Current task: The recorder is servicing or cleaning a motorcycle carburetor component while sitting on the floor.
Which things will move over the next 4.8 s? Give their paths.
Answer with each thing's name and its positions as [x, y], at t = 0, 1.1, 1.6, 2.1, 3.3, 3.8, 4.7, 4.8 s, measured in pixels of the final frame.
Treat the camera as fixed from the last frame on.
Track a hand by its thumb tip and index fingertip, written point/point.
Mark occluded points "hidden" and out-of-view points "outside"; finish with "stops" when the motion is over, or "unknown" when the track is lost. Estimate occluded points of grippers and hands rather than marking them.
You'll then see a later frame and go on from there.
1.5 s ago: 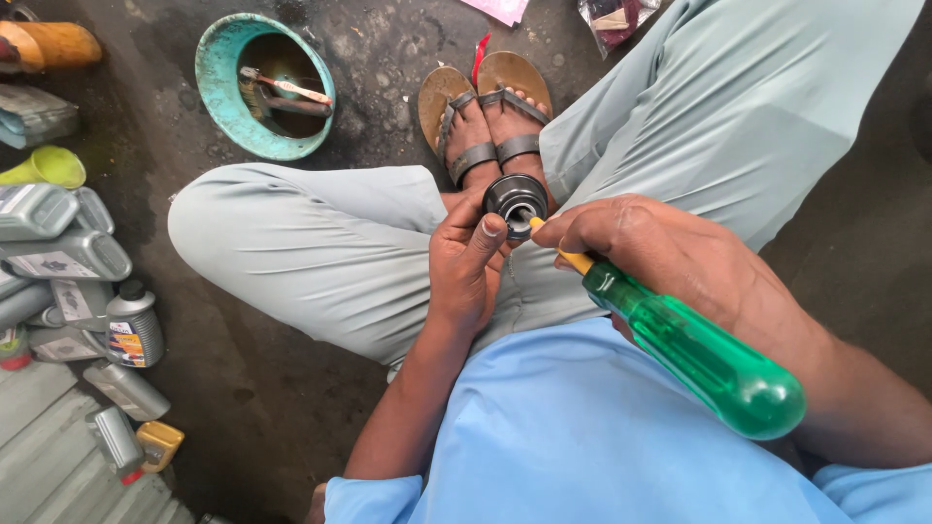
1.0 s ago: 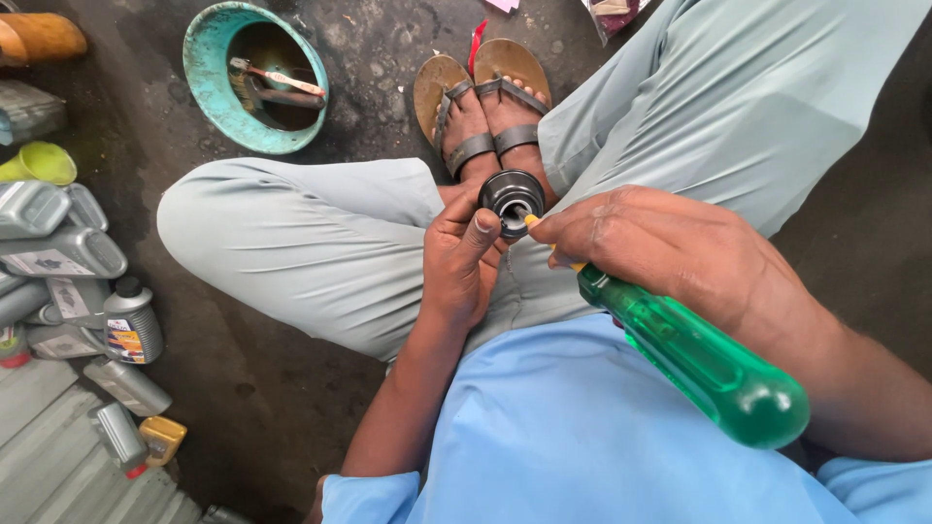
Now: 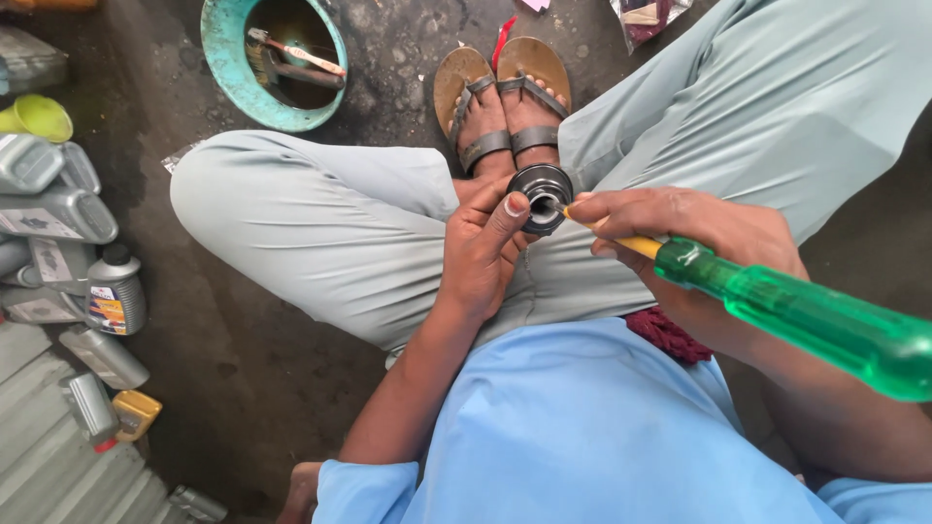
green-handled screwdriver with yellow shaft: [721, 282] [680, 297] [623, 319] [646, 301] [625, 293] [630, 273] [594, 266] [613, 259]
black carburetor diaphragm with metal slide: [540, 199] [540, 199] [529, 181] [536, 176] [520, 173] [507, 164] [486, 157] [485, 159]
left hand: [514, 198]/[536, 176] [514, 197]/[540, 177] [525, 197]/[513, 152] [541, 211]/[523, 150] [535, 206]/[507, 148] [522, 195]/[487, 140] [501, 188]/[463, 126] [461, 176]/[455, 129]
right hand: [600, 250]/[604, 227] [569, 253]/[588, 239] [562, 276]/[567, 263] [565, 247]/[579, 244] [546, 244]/[571, 237] [599, 269]/[583, 206] [607, 352]/[608, 286] [634, 318]/[627, 266]

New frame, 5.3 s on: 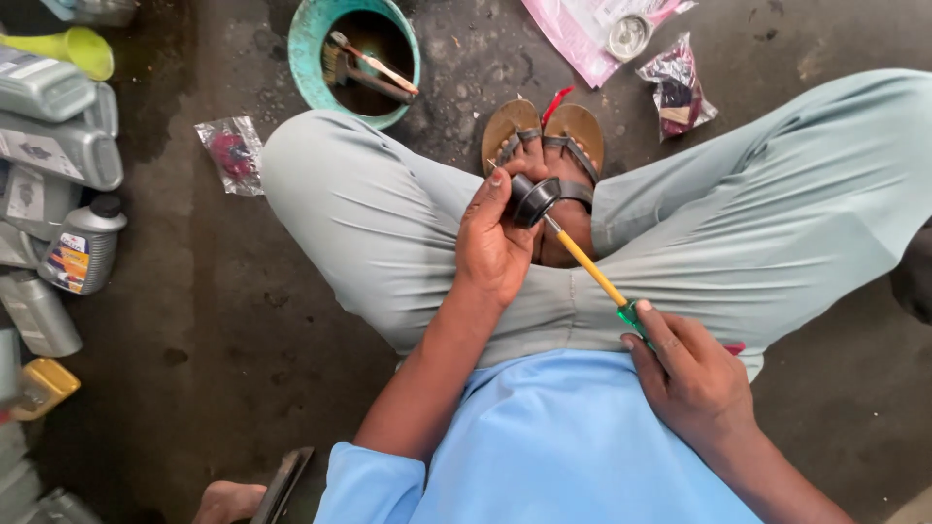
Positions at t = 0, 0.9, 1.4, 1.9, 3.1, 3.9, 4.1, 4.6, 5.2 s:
green-handled screwdriver with yellow shaft: [620, 303] [609, 300] [666, 330] [827, 330] [710, 157] [701, 177] [700, 177] [702, 169] [718, 159]
black carburetor diaphragm with metal slide: [532, 201] [518, 194] [505, 192] [539, 222] [580, 217] [560, 212] [561, 209] [559, 213] [562, 226]
left hand: [494, 175]/[520, 166] [478, 172]/[502, 166] [468, 169]/[495, 167] [493, 189]/[527, 177] [562, 199]/[572, 203] [537, 196]/[540, 202] [539, 193]/[541, 199] [537, 190]/[556, 191] [527, 192]/[549, 187]
right hand: [627, 342]/[639, 301] [620, 342]/[627, 292] [698, 383]/[707, 338] [874, 409]/[852, 389] [754, 161]/[749, 151] [762, 193]/[749, 182] [761, 192]/[747, 184] [749, 175]/[743, 160] [745, 175]/[774, 144]

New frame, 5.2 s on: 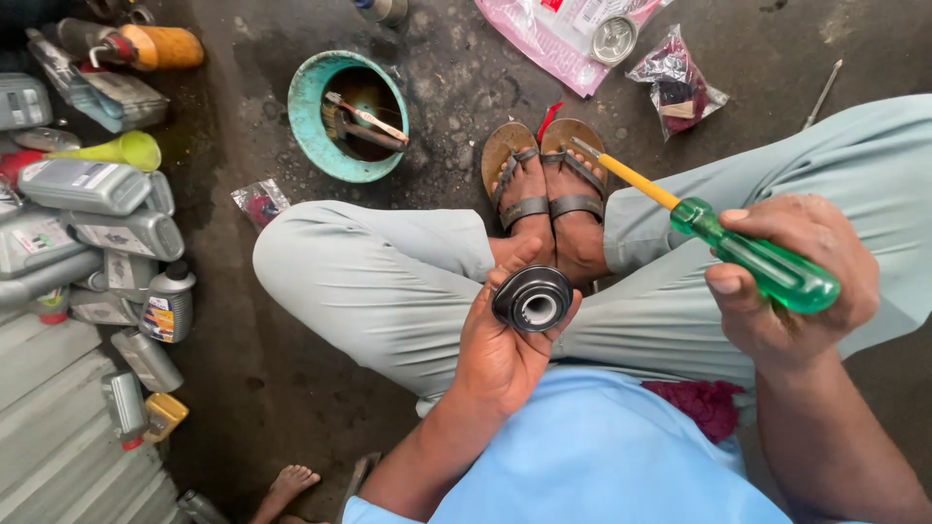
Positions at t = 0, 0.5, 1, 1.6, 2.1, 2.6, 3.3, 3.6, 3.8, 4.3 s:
green-handled screwdriver with yellow shaft: [696, 218] [792, 241] [784, 46] [566, 37] [562, 29] stops
black carburetor diaphragm with metal slide: [533, 301] [532, 296] [433, 228] [437, 202] [474, 304] [398, 357] [349, 116] [361, 98] [355, 90] [292, 21]
left hand: [492, 276]/[520, 258] [485, 282]/[511, 247] [395, 253]/[397, 237] [432, 236]/[428, 186] [462, 312]/[466, 280] [384, 394]/[390, 306] [366, 162]/[384, 115] [382, 120]/[397, 85] [372, 125]/[395, 83] [324, 76]/[318, 13]
right hand: [702, 267]/[741, 221] [811, 309]/[863, 250] [834, 31]/[858, 22] [584, 74]/[602, 56] outside [832, 138]/[914, 99] outside outside outside outside

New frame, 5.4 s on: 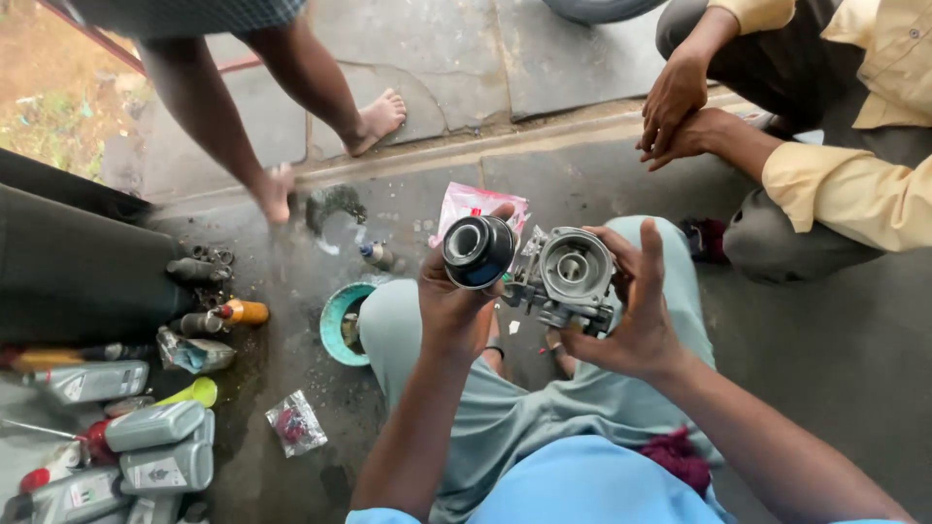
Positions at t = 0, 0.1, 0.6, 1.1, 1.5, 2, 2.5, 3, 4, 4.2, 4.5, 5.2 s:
black carburetor diaphragm with metal slide: [478, 250] [468, 273] [493, 280] [503, 321] [505, 327] [485, 317] [511, 323] [495, 318] [562, 305] [559, 296] [547, 294] [557, 300]
silver metal carburetor body: [571, 277] [563, 285] [560, 283] [538, 299] [538, 312] [538, 303] [531, 285] stops
left hand: [495, 289]/[485, 236] [494, 296]/[480, 245] [517, 305]/[496, 268] [529, 341]/[503, 306] [527, 335]/[503, 307] [509, 327]/[485, 300] [526, 333]/[507, 311] [522, 325]/[489, 309] [568, 311]/[509, 291] [562, 308]/[499, 277] [554, 302]/[491, 271] [557, 331]/[493, 267]
right hand: [560, 332]/[652, 229] [554, 329]/[634, 223] [565, 335]/[587, 234] [566, 350]/[537, 251] [567, 357]/[533, 253] [570, 348]/[546, 243] [604, 288]/[611, 257] [641, 279]/[654, 257] [617, 317]/[556, 271] [621, 300]/[546, 260] [626, 296]/[516, 258] [612, 292]/[525, 265]

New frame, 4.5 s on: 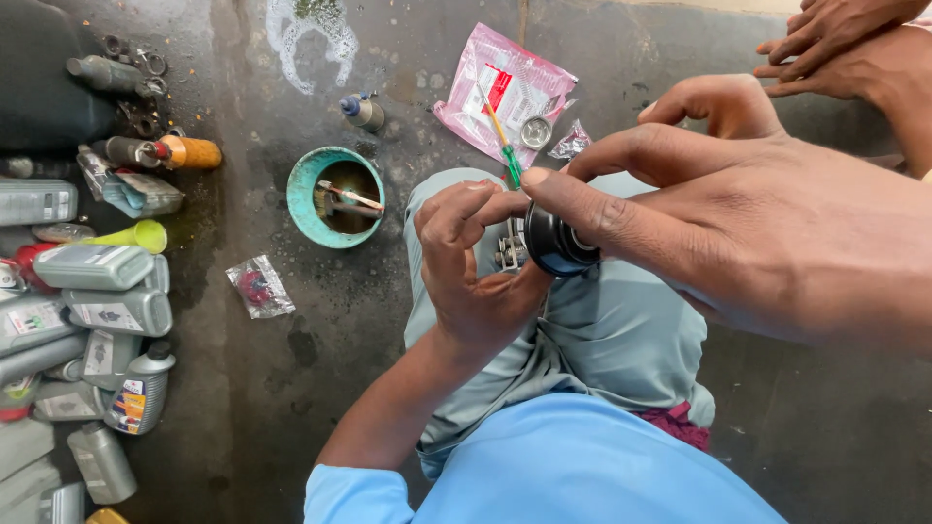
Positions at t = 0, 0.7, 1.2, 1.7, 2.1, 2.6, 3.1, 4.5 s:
black carburetor diaphragm with metal slide: [561, 237] [572, 249] [571, 252] [584, 256] [576, 242] [573, 209] [565, 208] [554, 214]
left hand: [562, 239]/[489, 190] [558, 277]/[492, 182] [555, 267]/[468, 215] [569, 270]/[480, 239] [572, 254]/[472, 219] [461, 274]/[380, 222] [449, 277]/[379, 224] [451, 276]/[387, 222]
right hand: [665, 258]/[533, 185] [654, 256]/[545, 198] [676, 251]/[666, 192] [626, 311]/[602, 268] [647, 297]/[601, 249] [666, 246]/[587, 209] [642, 232]/[583, 210] [627, 232]/[575, 216]

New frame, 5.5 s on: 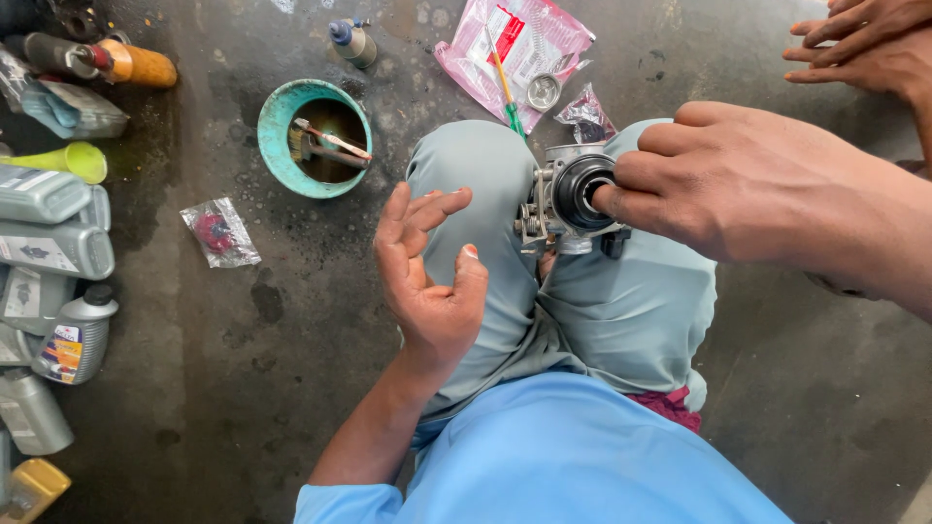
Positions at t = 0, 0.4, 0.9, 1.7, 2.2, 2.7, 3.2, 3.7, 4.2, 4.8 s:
black carburetor diaphragm with metal slide: [588, 192] [586, 193] [588, 200] [587, 211] [584, 214] [577, 213] [588, 207] [585, 207] [582, 205] [591, 213]
left hand: [468, 254]/[407, 187] [468, 255]/[410, 190] [462, 259]/[425, 196] [502, 278]/[510, 251] [598, 379]/[570, 222] [552, 350]/[517, 236] [530, 270]/[525, 249] [529, 267]/[527, 250] [527, 266]/[525, 248] [589, 326]/[562, 229]
right hand: [668, 219]/[609, 192] [668, 217]/[602, 189] [723, 175]/[689, 129] [613, 271]/[616, 220] [610, 273]/[611, 225] [623, 243]/[620, 227] [631, 228]/[616, 221] [613, 237]/[616, 223] [615, 235]/[612, 224] [709, 225]/[655, 222]

